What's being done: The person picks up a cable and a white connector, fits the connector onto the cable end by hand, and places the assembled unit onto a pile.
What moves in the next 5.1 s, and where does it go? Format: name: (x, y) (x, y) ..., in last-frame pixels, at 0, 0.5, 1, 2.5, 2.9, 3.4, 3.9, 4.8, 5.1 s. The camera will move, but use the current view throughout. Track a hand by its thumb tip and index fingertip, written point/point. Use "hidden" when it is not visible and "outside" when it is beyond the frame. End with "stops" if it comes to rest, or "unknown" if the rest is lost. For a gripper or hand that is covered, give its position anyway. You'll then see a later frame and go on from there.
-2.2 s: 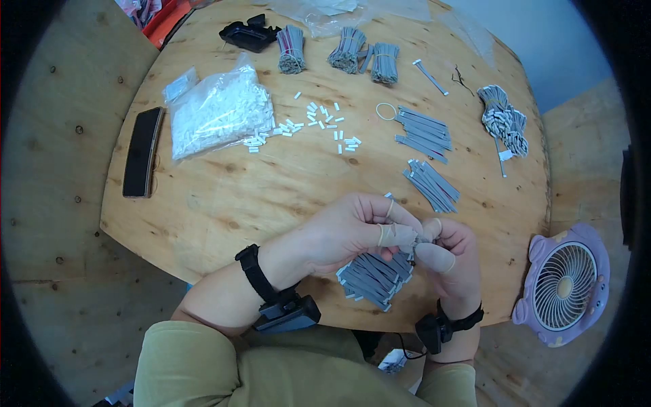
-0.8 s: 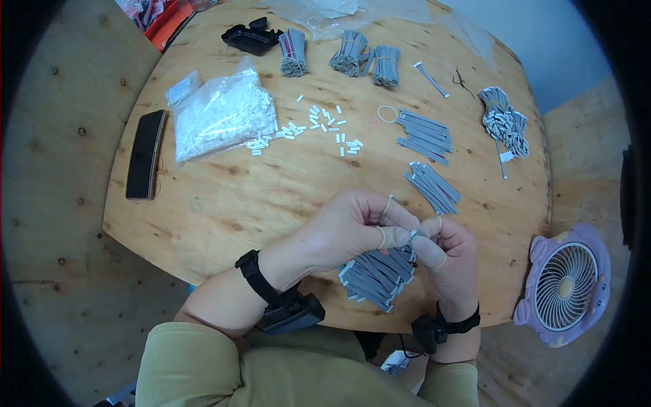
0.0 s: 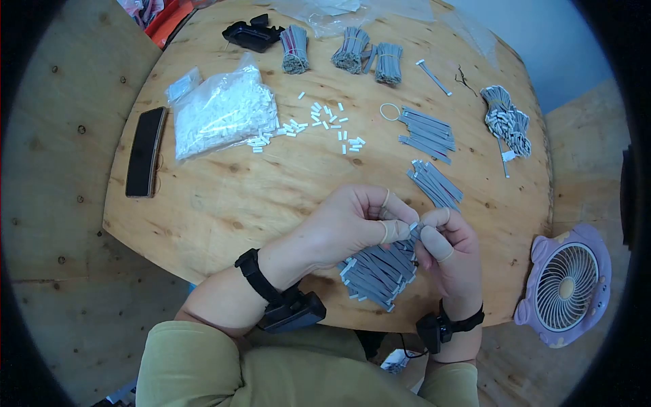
grey ribbon cable: (417, 233) (418, 233) (420, 237) (420, 235) (420, 236) (419, 235) (418, 235) (454, 227) (456, 234)
small white connector: (413, 226) (415, 226) (418, 227) (421, 227) (421, 226) (421, 226) (419, 226) (433, 240) (447, 262)
right hand: (427, 230)/(427, 231) (426, 231)/(428, 233) (429, 237)/(429, 238) (426, 238)/(428, 240) (430, 235)/(432, 239) (426, 234)/(428, 237) (424, 234)/(424, 234) (476, 203)/(466, 200) (462, 212)/(456, 211)

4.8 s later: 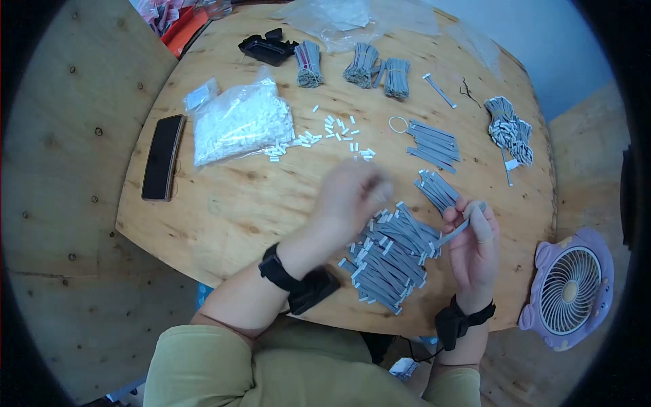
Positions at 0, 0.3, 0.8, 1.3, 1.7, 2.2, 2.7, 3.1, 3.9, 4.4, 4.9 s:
grey ribbon cable: (458, 230) (459, 237) (432, 231) (423, 229) (424, 225) (426, 227) (426, 226) (426, 227) (426, 231) stops
small white connector: (438, 242) (452, 263) (425, 258) (414, 227) (404, 201) stops
left hand: (387, 194)/(383, 185) (361, 166)/(353, 159) (384, 172)/(385, 172) (412, 226)/(415, 224) (417, 226)/(422, 229) (421, 228)/(423, 231) (418, 229)/(420, 230) (420, 227)/(422, 229) (417, 225)/(424, 220) stops
right hand: (477, 207)/(468, 206) (465, 216)/(459, 216) (439, 224)/(434, 220) (431, 239)/(429, 235) (431, 243)/(429, 240) (430, 244)/(428, 241) (429, 242)/(430, 241) (429, 242)/(429, 237) (433, 238)/(433, 239) (435, 239)/(435, 239) (432, 242)/(433, 244)

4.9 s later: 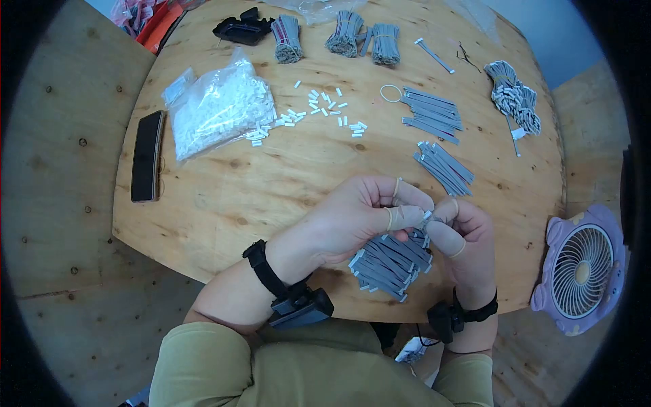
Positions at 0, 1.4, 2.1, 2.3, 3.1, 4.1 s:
right hand: (436, 226)/(437, 228) (435, 222)/(436, 224) (433, 221)/(435, 222) (434, 223)/(435, 224) (434, 225)/(436, 225) (440, 219)/(439, 213)

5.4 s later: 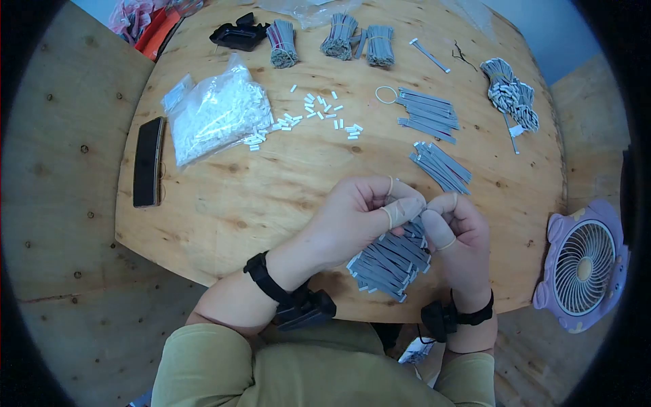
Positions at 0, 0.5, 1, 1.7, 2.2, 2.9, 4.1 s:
left hand: (418, 209)/(422, 205) (415, 212)/(424, 206) (418, 216)/(428, 210) (420, 225)/(431, 210) stops

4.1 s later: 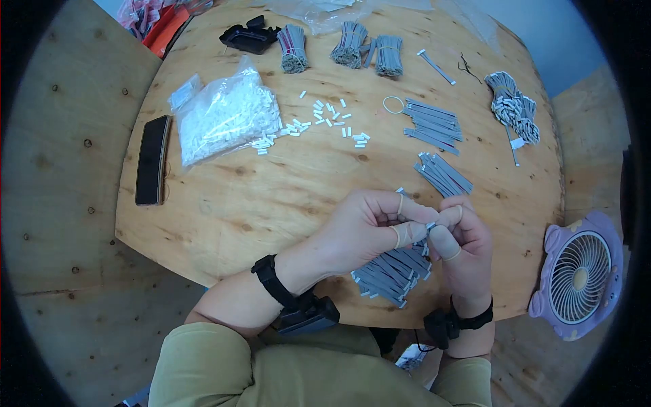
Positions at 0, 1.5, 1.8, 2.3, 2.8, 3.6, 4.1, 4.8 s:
grey ribbon cable: hidden hidden hidden hidden (456, 187) (462, 185) (440, 226) (430, 224)
small white connector: hidden hidden hidden hidden (362, 152) (387, 172) (419, 205) (427, 218)
left hand: (421, 232)/(436, 219) (385, 216)/(379, 212) (349, 160)/(346, 154) (356, 150)/(352, 145) (360, 154)/(359, 151) (391, 180)/(395, 169) (412, 209)/(411, 204) (423, 223)/(426, 221)
right hand: (435, 231)/(438, 231) (458, 186)/(461, 184) (452, 188)/(456, 186) (461, 189)/(463, 190) (467, 188)/(464, 189) (470, 187)/(469, 192) (443, 221)/(442, 225) (434, 233)/(432, 229)

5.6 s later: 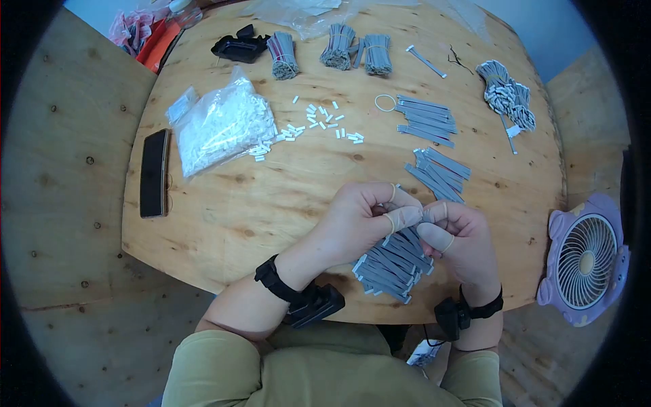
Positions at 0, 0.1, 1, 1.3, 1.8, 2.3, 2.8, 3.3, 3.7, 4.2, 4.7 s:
small white connector: (421, 213) (421, 213) (415, 206) (418, 215) (420, 226) (416, 219) (420, 226) (422, 228) (421, 225) stops
right hand: (424, 230)/(423, 224) (424, 230)/(423, 224) (429, 219)/(431, 221) (431, 229)/(435, 232) (428, 238)/(433, 235) (430, 235)/(437, 234) (432, 236)/(437, 235) (430, 238)/(436, 235) stops

